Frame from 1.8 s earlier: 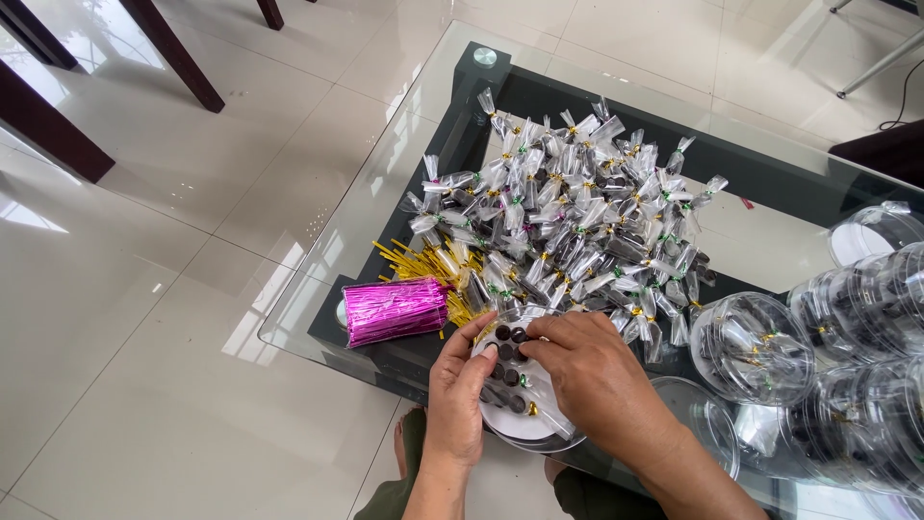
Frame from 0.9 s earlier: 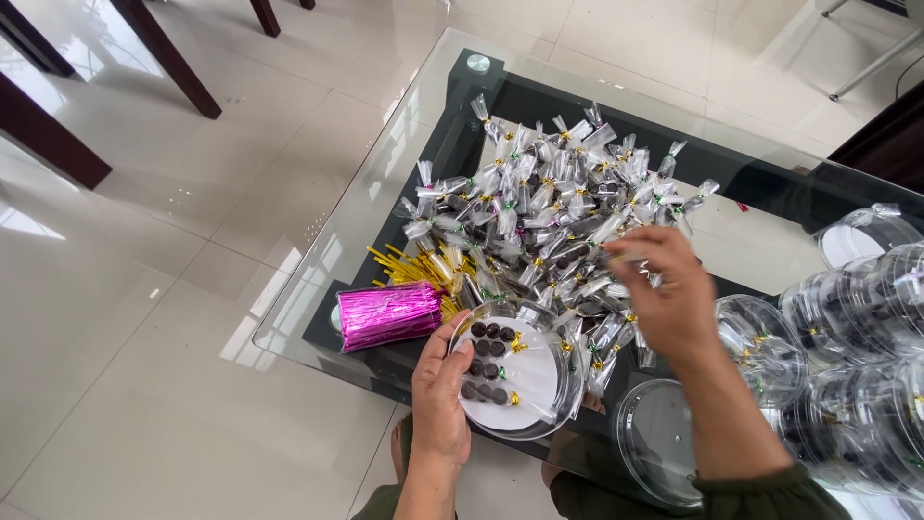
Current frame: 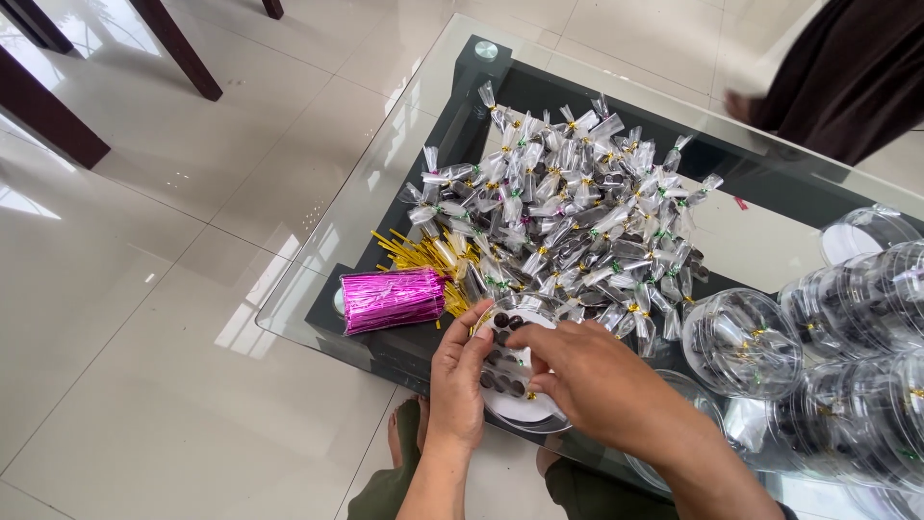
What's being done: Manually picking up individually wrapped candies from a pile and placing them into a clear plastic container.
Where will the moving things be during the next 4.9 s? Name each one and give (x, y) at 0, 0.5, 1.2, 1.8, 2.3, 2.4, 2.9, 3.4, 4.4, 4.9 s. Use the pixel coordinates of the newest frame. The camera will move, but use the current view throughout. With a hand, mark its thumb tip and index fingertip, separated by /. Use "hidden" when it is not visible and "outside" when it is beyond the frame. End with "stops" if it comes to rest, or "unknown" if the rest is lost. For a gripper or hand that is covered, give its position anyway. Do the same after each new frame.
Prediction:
round clear plastic container: (525, 367) (498, 347) (492, 343) (542, 369) (542, 377) (531, 366) (517, 357) (523, 366) (519, 358) (535, 370)
wrapped dark candy with twist tie: hidden (574, 325) (568, 337) (583, 348) (546, 362) (533, 352) (533, 352) hidden hidden hidden
wrapped dark candy with gold tie: hidden hidden hidden hidden hidden hidden (620, 286) (537, 360) (524, 364) (524, 364)
wrapped dark candy with green tie: hidden hidden hidden hidden hidden hidden hidden hidden (604, 287) (519, 341)
left hand: (486, 330)/(493, 305) (449, 325)/(448, 295) (441, 324)/(438, 295) (497, 331)/(500, 305) (491, 330)/(502, 307) (477, 328)/(488, 302) (467, 325)/(475, 298) (477, 329)/(484, 301) (478, 331)/(476, 302) (491, 332)/(498, 305)
right hand: (531, 382)/(511, 355) (606, 316)/(591, 304) (565, 315)/(567, 314) (586, 332)/(577, 307) (560, 339)/(535, 319) (609, 294)/(594, 275) (617, 307)/(612, 279) (547, 371)/(532, 362) (611, 312)/(596, 295) (541, 350)/(535, 348)

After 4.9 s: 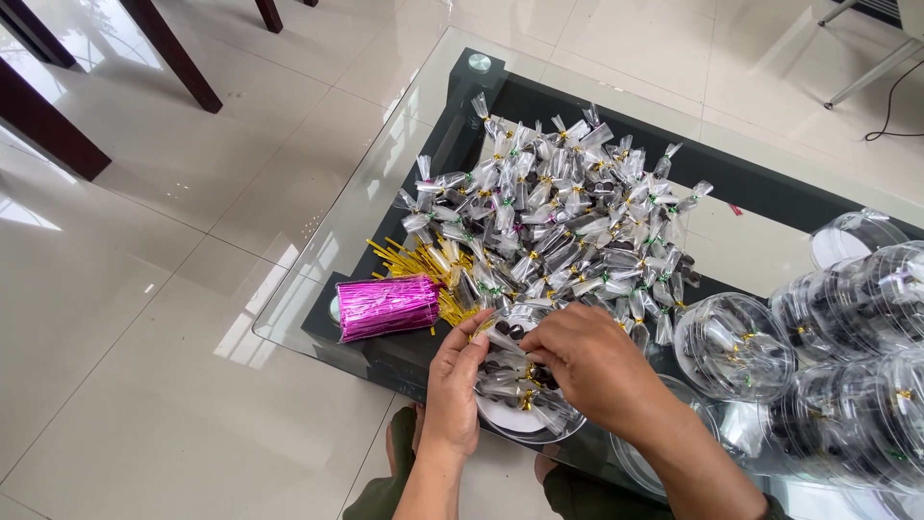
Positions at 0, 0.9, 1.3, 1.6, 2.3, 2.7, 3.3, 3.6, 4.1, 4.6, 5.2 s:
round clear plastic container: (528, 376) (489, 354) (543, 397) (540, 393) (504, 362) (496, 359) (493, 357) (492, 357) (521, 369) (514, 360) (495, 357)
wrapped dark candy with green tie: (513, 347) (496, 336) (496, 336) hidden hidden hidden hidden hidden hidden hidden hidden
wrapped dark candy with green tie: hidden (609, 295) (526, 319) (522, 328) (495, 322) (495, 322) (495, 322) (495, 322) hidden hidden hidden
wrapped dark candy with gold tie: hidden hidden hidden hidden (590, 339) (590, 339) (590, 335) (584, 327) (527, 361) (518, 375) (496, 381)
left hand: (485, 338)/(492, 311) (439, 331)/(442, 303) (504, 347)/(514, 326) (502, 345)/(512, 324) (459, 332)/(463, 306) (448, 329)/(451, 302) (443, 328)/(446, 300) (445, 328)/(447, 302) (475, 333)/(481, 309) (461, 328)/(466, 305) (439, 327)/(445, 302)
right hand: (533, 356)/(527, 353) (609, 312)/(595, 290) (555, 340)/(532, 297) (543, 345)/(526, 325) (612, 329)/(616, 326) (579, 347)/(593, 324) (618, 333)/(595, 323) (593, 325)/(582, 322) (541, 383)/(519, 346) (517, 380)/(521, 376) (514, 398)/(496, 399)

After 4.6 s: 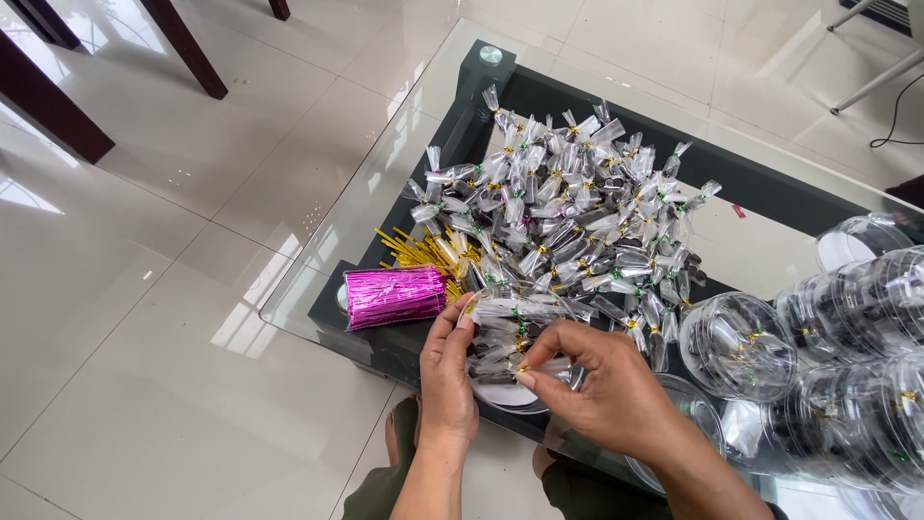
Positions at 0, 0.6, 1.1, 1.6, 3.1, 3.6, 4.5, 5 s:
round clear plastic container: (520, 354) (502, 350) (502, 345) (501, 346) (501, 351) (532, 369) (510, 351) (502, 346)
wrapped dark candy with gold tie: (525, 368) (502, 375) (504, 367) (504, 367) hidden hidden hidden hidden
wrapped dark candy with twist tie: hidden hidden (605, 357) (648, 321) hidden hidden hidden hidden
wrapped dark candy with green tie: hidden hidden hidden hidden (610, 282) (517, 330) (511, 325) (511, 325)
wrapped dark candy with gold tie: hidden hidden hidden (622, 349) (622, 349) (618, 351) (611, 353) (624, 316)
left hand: (468, 321)/(473, 298) (446, 319)/(452, 294) (448, 318)/(453, 292) (449, 319)/(455, 293) (460, 324)/(458, 299) (490, 330)/(495, 307) (466, 324)/(461, 297) (457, 321)/(453, 297)
right hand: (525, 373)/(529, 369) (521, 391)/(503, 392) (585, 368)/(614, 347) (661, 333)/(645, 317) (628, 299)/(625, 293) (532, 342)/(528, 330) (605, 351)/(617, 328) (630, 328)/(615, 297)

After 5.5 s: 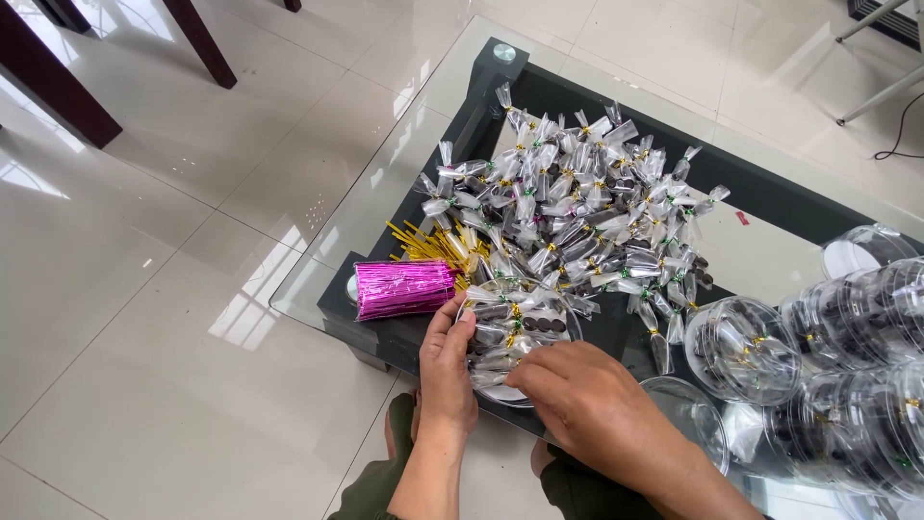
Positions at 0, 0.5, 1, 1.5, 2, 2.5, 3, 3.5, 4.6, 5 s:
round clear plastic container: (518, 345) (513, 344) (510, 342) (519, 347) (525, 353) (528, 365) (534, 379) (566, 389) stops
wrapped dark candy with gold tie: (655, 339) (655, 339) (655, 339) (666, 302) (520, 368) hidden hidden hidden hidden hidden
wrapped dark candy with twist tie: hidden hidden hidden hidden hidden hidden hidden hidden (652, 281) (560, 362)
left hand: (470, 315)/(469, 293) (462, 314)/(463, 295) (462, 313)/(460, 291) (473, 315)/(472, 293) (478, 319)/(480, 297) (498, 330)/(501, 313) (506, 352)/(501, 329) (573, 412)/(538, 339) (551, 403)/(537, 349) (563, 412)/(526, 345)
right hand: (527, 384)/(512, 384) (523, 406)/(493, 386) (664, 323)/(672, 314) (665, 319)/(658, 303) (532, 370)/(535, 373) (508, 396)/(520, 304) (520, 429)/(526, 338) (536, 404)/(530, 339) (642, 289)/(645, 268) (568, 370)/(549, 361)

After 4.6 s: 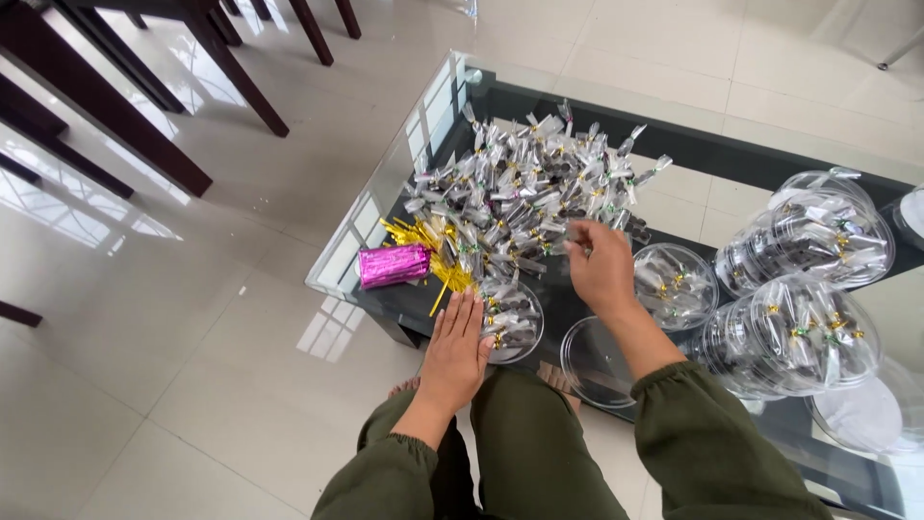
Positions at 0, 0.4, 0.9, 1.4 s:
wrapped dark candy with twist tie: (573, 240) (490, 303) hidden hidden
wrapped dark candy with twist tie: hidden (573, 258) (567, 249) (520, 261)
left hand: (492, 335)/(481, 298) (499, 341)/(469, 294) (535, 353)/(519, 305) (537, 355)/(515, 297)
right hand: (566, 246)/(566, 230) (497, 308)/(481, 302) (584, 253)/(577, 249) (529, 267)/(521, 261)

